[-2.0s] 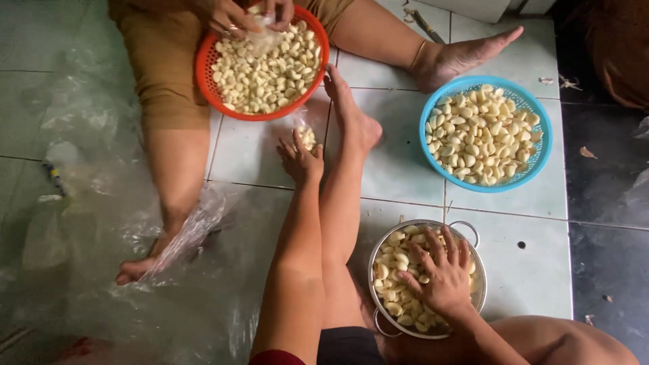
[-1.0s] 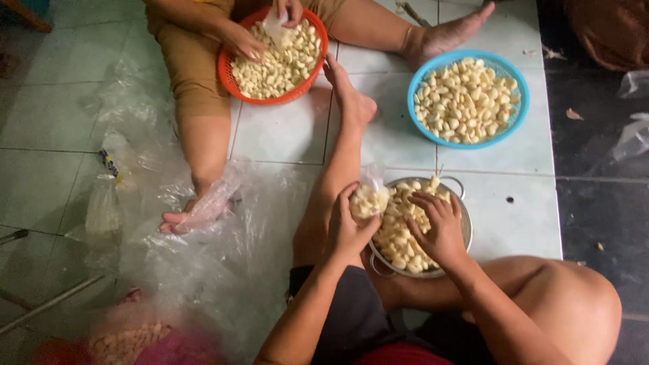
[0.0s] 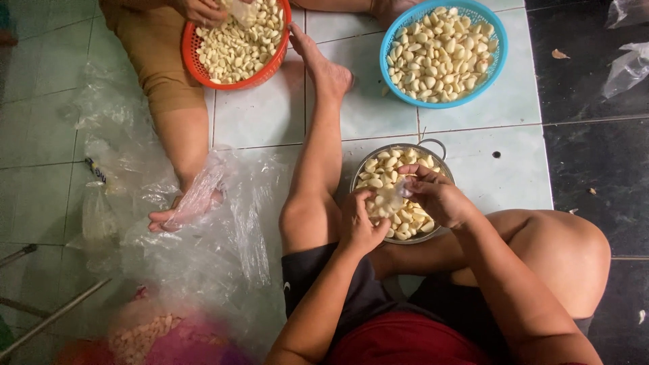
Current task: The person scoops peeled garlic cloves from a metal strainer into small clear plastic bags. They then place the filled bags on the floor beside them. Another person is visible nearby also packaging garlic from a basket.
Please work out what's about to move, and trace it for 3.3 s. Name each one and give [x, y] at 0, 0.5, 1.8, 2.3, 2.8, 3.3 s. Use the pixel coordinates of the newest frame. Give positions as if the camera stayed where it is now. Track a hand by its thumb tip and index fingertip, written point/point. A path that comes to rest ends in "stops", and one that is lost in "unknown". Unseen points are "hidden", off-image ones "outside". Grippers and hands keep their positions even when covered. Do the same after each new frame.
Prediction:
small clear plastic garlic bag: [385, 201] [377, 203] [372, 195] [352, 179] [342, 181] [342, 177]
single peeled garlic clove: [385, 90] [385, 90] [385, 90] [356, 86] hidden hidden
left hand: [384, 220]/[377, 199] [372, 218]/[367, 196] [366, 205]/[359, 188] [342, 188]/[345, 189] [346, 192]/[347, 198] [346, 182]/[342, 184]
right hand: [410, 187]/[400, 170] [401, 186]/[398, 168] [404, 186]/[403, 193] [381, 104]/[372, 90] [380, 122]/[384, 113] [400, 202]/[397, 190]

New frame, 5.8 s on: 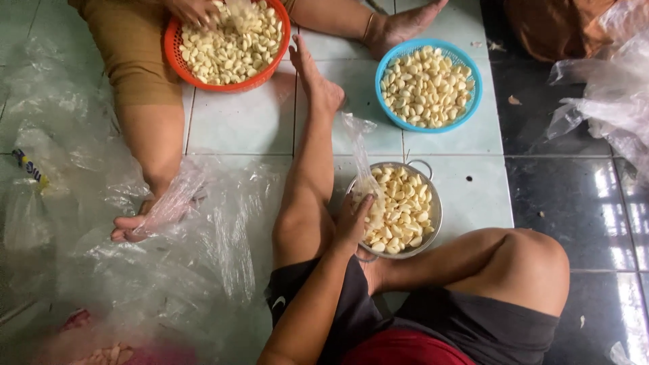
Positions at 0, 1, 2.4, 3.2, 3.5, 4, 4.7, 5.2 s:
small clear plastic garlic bag: [366, 188] [379, 190] [411, 218] [416, 227] [394, 218] [422, 225] [513, 192] [509, 173]
left hand: [370, 189]/[364, 190] [381, 198]/[378, 195] [401, 223]/[403, 223] [393, 235]/[414, 234] [377, 234]/[393, 209] [401, 209]/[415, 230] [343, 226]/[341, 220] [348, 204]/[341, 196]

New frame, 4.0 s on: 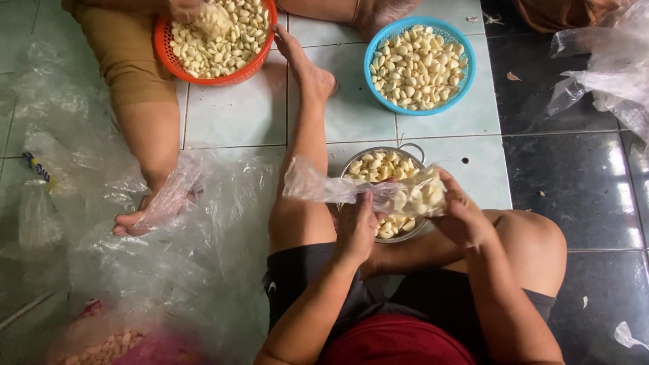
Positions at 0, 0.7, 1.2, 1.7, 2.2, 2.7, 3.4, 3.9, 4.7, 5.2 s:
small clear plastic garlic bag: [401, 194] [490, 157] [484, 138] [467, 149] [463, 158] [464, 149] [474, 149] [458, 155] [468, 156] [471, 159]
left hand: [375, 177]/[391, 198] [330, 202]/[329, 197] [337, 182]/[332, 176] [338, 182]/[334, 176] [365, 195]/[366, 189] [348, 187]/[353, 192] [348, 186]/[349, 185] [339, 182]/[336, 176] stops
right hand: [435, 205]/[422, 176] [515, 157]/[494, 127] [491, 138]/[491, 102] [462, 158]/[473, 116] [469, 158]/[466, 122] [472, 146]/[474, 118] [485, 143]/[494, 112] [447, 165]/[469, 125] [459, 165]/[483, 125] [463, 168]/[486, 126]

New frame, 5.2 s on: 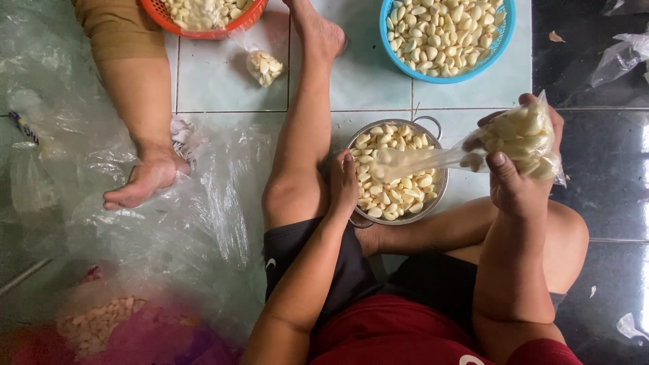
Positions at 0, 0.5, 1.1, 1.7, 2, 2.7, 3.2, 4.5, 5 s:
small clear plastic garlic bag: [505, 144] [499, 146] [507, 141] [510, 140] [510, 141] [497, 147] [496, 144] [488, 140] [477, 141]
left hand: [346, 155]/[347, 150] [346, 156]/[345, 148] [347, 156]/[346, 148] [348, 156]/[347, 149] [348, 156]/[347, 149] [348, 155]/[347, 148] [349, 155]/[347, 149] [360, 157]/[354, 148] [361, 157]/[357, 148]
right hand: [494, 155]/[529, 103] [485, 155]/[520, 102] [493, 149]/[530, 101] [492, 147]/[532, 100] [494, 146]/[533, 99] [480, 160]/[524, 107] [475, 159]/[527, 102] [469, 142]/[516, 97] [482, 123]/[510, 94]

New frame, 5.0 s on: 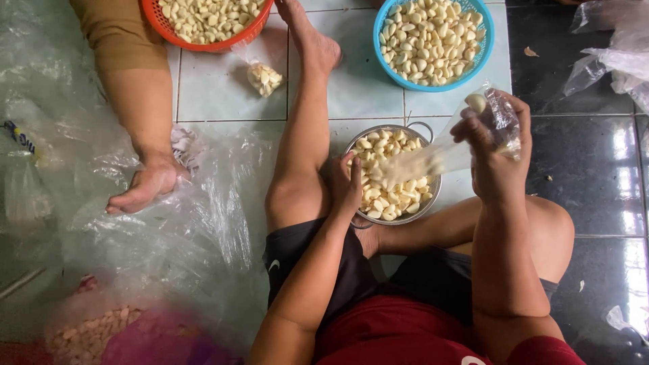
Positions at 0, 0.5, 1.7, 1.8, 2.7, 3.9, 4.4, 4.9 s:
small clear plastic garlic bag: [464, 137] [470, 131] [470, 138] [468, 138] [419, 140] [218, 130] hidden hidden
left hand: [356, 159]/[352, 153] [356, 158]/[353, 154] [354, 158]/[352, 153] [354, 157]/[352, 153] [348, 164]/[354, 162] [284, 123]/[232, 123] [279, 89]/[249, 87] [274, 85]/[262, 95]
right hand: [469, 120]/[492, 94] [469, 125]/[507, 89] [511, 123]/[510, 105] [510, 126]/[505, 103] [473, 114]/[457, 88] [377, 170]/[379, 148] stops

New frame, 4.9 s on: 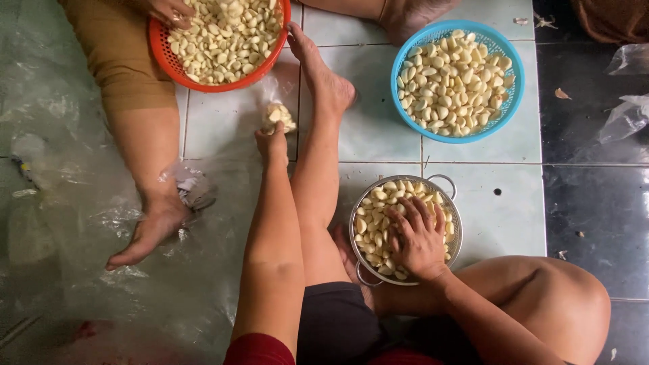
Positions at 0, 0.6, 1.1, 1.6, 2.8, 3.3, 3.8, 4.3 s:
small clear plastic garlic bag: [278, 116] [297, 157] [384, 254] [395, 265] [390, 268] [389, 283] [395, 288] [403, 296]
left hand: [280, 123]/[267, 130] [302, 178]/[293, 174] [375, 279]/[368, 270] [381, 288]/[383, 287] [385, 266]/[384, 261] [382, 271]/[385, 270] [388, 281]/[392, 277] [399, 288]/[396, 273]
right hand: [391, 228]/[390, 206] [390, 230]/[394, 207] [387, 243]/[390, 219] [399, 241]/[390, 222] [389, 261]/[391, 251] [387, 265]/[397, 264] [400, 278]/[392, 260] [408, 284]/[401, 262]

